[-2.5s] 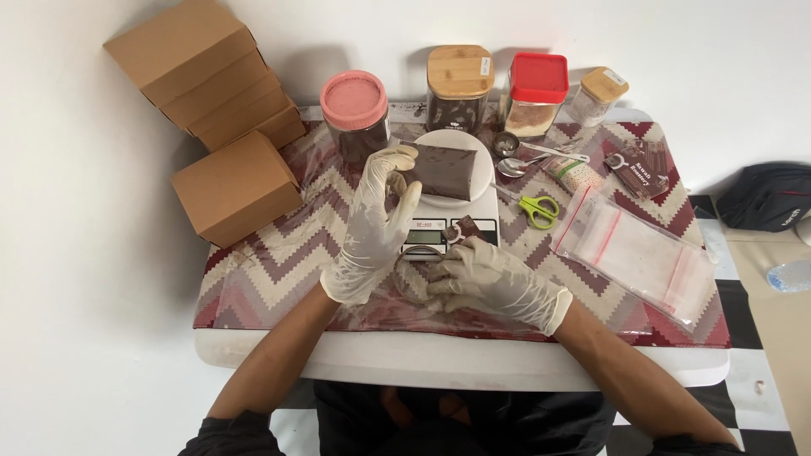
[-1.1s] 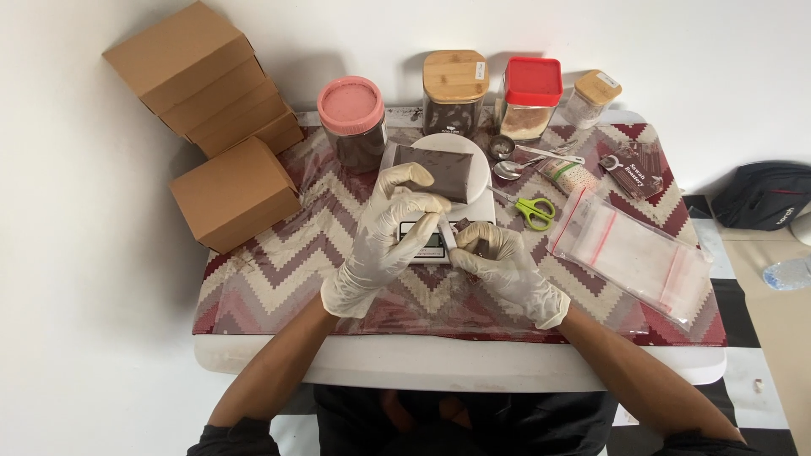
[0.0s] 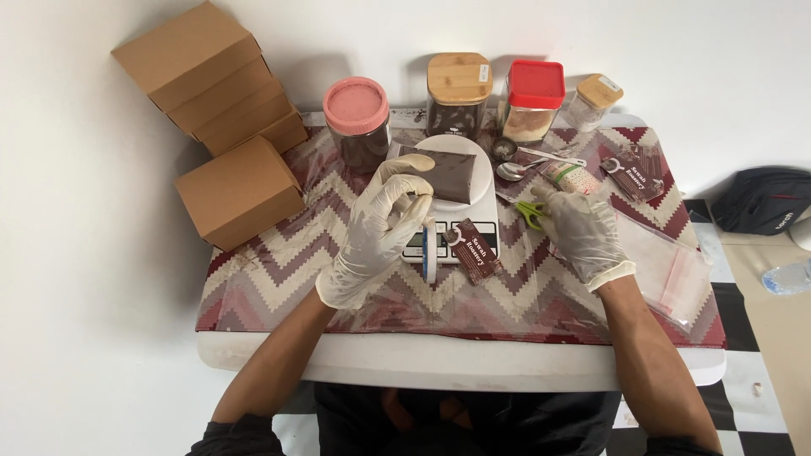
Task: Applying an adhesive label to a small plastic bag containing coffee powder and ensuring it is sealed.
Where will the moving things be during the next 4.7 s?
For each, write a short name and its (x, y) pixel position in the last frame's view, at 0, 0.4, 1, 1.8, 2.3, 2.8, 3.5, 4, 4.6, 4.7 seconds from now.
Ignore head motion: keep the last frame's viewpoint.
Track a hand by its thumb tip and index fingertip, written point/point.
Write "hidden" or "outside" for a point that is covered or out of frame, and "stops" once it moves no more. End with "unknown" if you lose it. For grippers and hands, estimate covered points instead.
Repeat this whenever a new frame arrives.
roll of clear tape: (430, 251) (431, 246) (428, 251) (431, 254) (431, 240) (435, 241) (450, 219) (458, 229) (472, 222) (477, 209)
green-handled scissors: (525, 210) (523, 213) (488, 241) (487, 239) (521, 202) (522, 214) (537, 213) stops
left hand: (430, 199)/(433, 193) (428, 198)/(431, 190) (432, 204)/(435, 198) (436, 209)/(441, 204) (425, 196)/(428, 186) (431, 199)/(433, 193) (465, 239)/(469, 230) (442, 211)/(447, 205) (394, 173)/(402, 176) (382, 167)/(385, 170)
right hand: (543, 213)/(531, 181) (535, 218)/(536, 201) (491, 252)/(487, 206) (500, 244)/(490, 224) (525, 218)/(528, 210) (486, 206)/(494, 208) (456, 240)/(453, 234) (454, 258)/(454, 212) (471, 239)/(472, 200) (479, 226)/(480, 190)

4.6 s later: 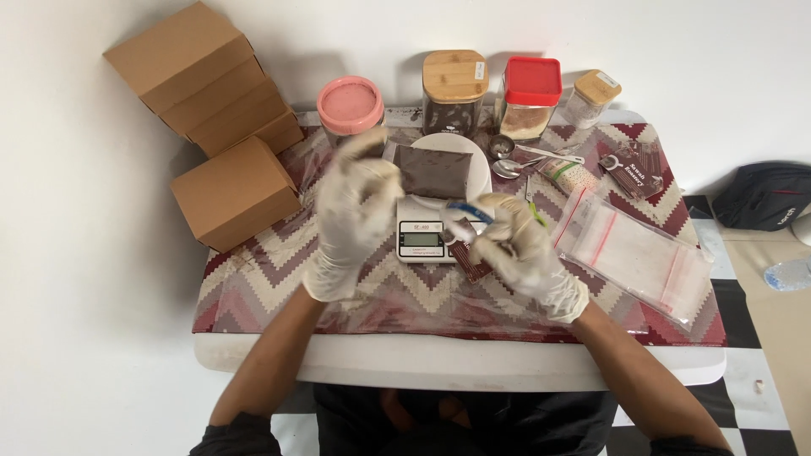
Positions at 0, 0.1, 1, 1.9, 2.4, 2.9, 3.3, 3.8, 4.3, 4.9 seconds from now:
clear zip bag of coffee powder: (430, 171) (430, 171) (430, 171) (430, 171) (430, 171) (430, 171) (434, 177) (423, 197) (414, 205) (403, 206)
maroon Sawah Roastery label: (469, 257) (469, 257) (470, 241) (451, 256) (451, 257) (478, 213) (485, 207) (482, 251) (434, 236) (425, 224)
roll of clear tape: (468, 220) (472, 207) (423, 279) stops
left hand: (388, 172)/(395, 175) (375, 166)/(378, 169) (429, 199)/(435, 199) (454, 214)/(453, 210) (464, 222)/(458, 217) (384, 167)/(363, 151) (401, 174)/(381, 160) (395, 164)/(396, 153) (408, 158)/(415, 152) (415, 212)/(406, 145)
right hand: (467, 238)/(467, 198) (474, 225)/(475, 188) (457, 242)/(467, 221) (438, 257)/(440, 236) (445, 238)/(445, 243) (494, 192)/(487, 205) (499, 188)/(499, 197) (466, 216)/(479, 205) (426, 210)/(429, 194) (410, 199)/(415, 179)

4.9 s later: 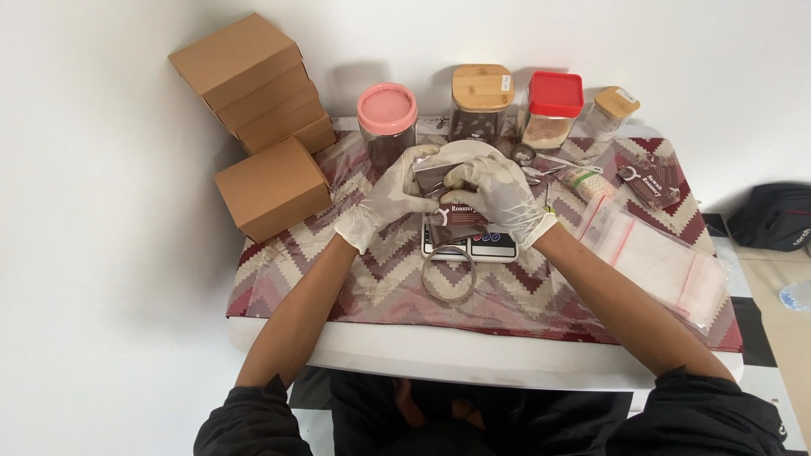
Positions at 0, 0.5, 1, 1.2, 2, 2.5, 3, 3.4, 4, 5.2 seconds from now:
clear zip bag of coffee powder: (441, 198) (469, 206) (473, 186) (466, 180) (481, 171) (482, 168) (486, 164) (483, 168) (487, 169) (491, 173)
maroon Sawah Roastery label: (461, 214) (472, 216) (477, 204) (473, 197) (483, 207) (484, 199) (484, 196) (479, 195) (483, 198) (486, 200)
left hand: (444, 211)/(438, 148) (451, 216)/(444, 144) (452, 197)/(438, 143) (450, 193)/(429, 140) (467, 208)/(457, 174) (455, 196)/(452, 179) (463, 198)/(457, 179) (462, 195)/(453, 173) (469, 191)/(459, 167) (470, 197)/(460, 172)
right hand: (439, 199)/(445, 180) (529, 177)/(478, 191) (501, 214)/(478, 188) (468, 235)/(468, 201) (505, 200)/(500, 203) (508, 198)/(498, 187) (507, 198)/(500, 179) (509, 193)/(508, 180) (512, 193)/(523, 187) (501, 195)/(509, 184)

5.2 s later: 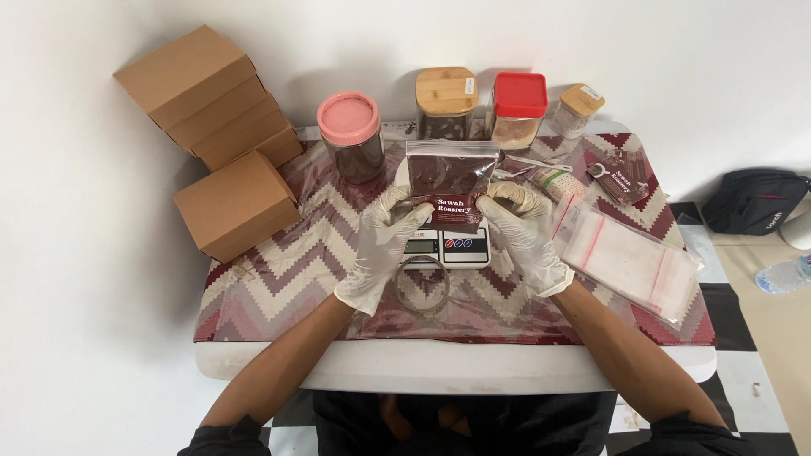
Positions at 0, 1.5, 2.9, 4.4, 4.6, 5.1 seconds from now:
clear zip bag of coffee powder: (449, 185) (433, 175) (486, 188) (498, 190) (494, 189) (481, 205)
maroon Sawah Roastery label: (451, 209) (439, 204) (481, 213) (490, 217) (487, 215) (478, 226)
left hand: (434, 207)/(423, 182) (417, 203)/(410, 188) (443, 231)/(440, 199) (456, 231)/(431, 200) (458, 231)/(431, 192) (449, 228)/(429, 199)
right hand: (466, 203)/(474, 191) (462, 213)/(477, 201) (442, 217)/(456, 195) (444, 224)/(465, 189) (447, 226)/(465, 195) (443, 225)/(455, 197)

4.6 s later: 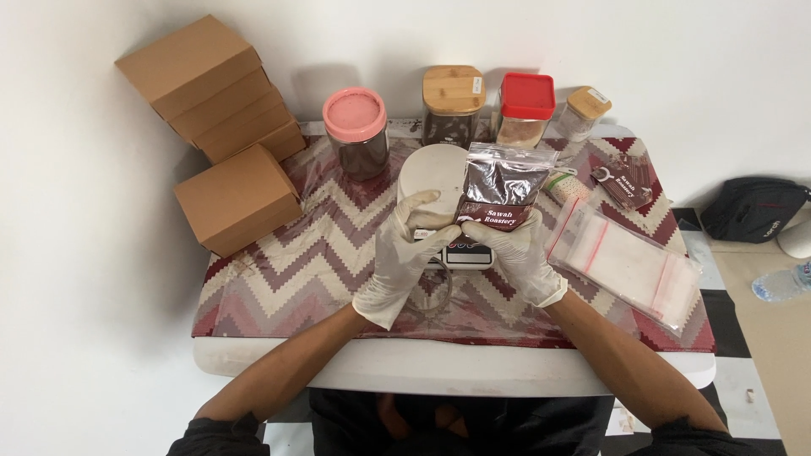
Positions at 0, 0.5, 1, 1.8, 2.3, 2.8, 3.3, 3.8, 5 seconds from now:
clear zip bag of coffee powder: (501, 190) (488, 206) (496, 207) (493, 216) (498, 213) (491, 215) (493, 212) (480, 203) (470, 246)
maroon Sawah Roastery label: (493, 217) (484, 228) (491, 230) (487, 237) (491, 236) (486, 232) (489, 230) (480, 227) (471, 250)
left hand: (463, 232)/(438, 192) (454, 228)/(435, 199) (462, 229)/(440, 195) (438, 219)/(433, 177) (467, 232)/(447, 218) (457, 230)/(434, 199) (457, 229)/(436, 193) (454, 220)/(437, 187) (465, 249)/(456, 206)
right hand: (452, 226)/(471, 196) (449, 225)/(462, 197) (451, 224)/(468, 199) (446, 235)/(467, 200) (448, 234)/(471, 201) (449, 234)/(464, 211) (452, 231)/(467, 207) (464, 213)/(471, 203) (546, 182)/(559, 163)

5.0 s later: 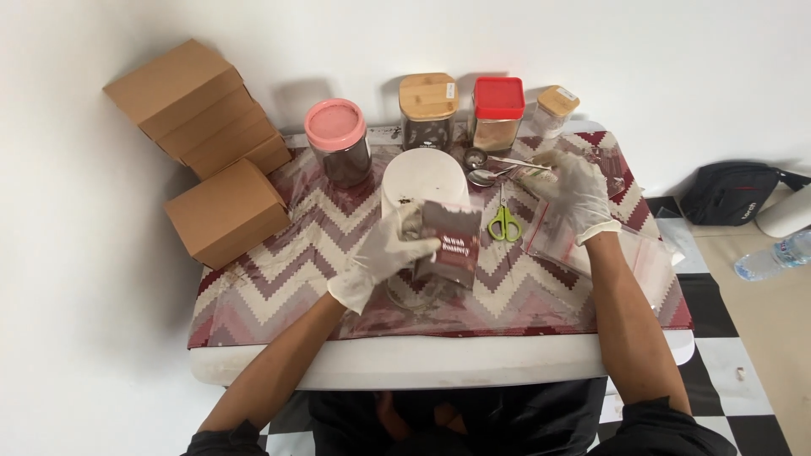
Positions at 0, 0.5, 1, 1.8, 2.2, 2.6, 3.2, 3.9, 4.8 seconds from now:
clear zip bag of coffee powder: (450, 243) (458, 274) (449, 282) stops
maroon Sawah Roastery label: (451, 247) (460, 280) (449, 287) stops
small packet with green and pink print: (540, 181) (541, 180) (520, 187) (505, 182) (507, 180) (508, 181) (505, 185) (505, 184) (464, 188)
left hand: (444, 246)/(434, 206) (451, 256)/(439, 235) (424, 230)/(416, 234) unknown
right hand: (522, 179)/(533, 160) (538, 189)/(544, 164) (516, 206)/(520, 174) (507, 206)/(505, 168) (509, 200)/(511, 165) (512, 201)/(511, 167) (507, 203)/(506, 161) (506, 203)/(508, 168) (452, 204)/(471, 169)

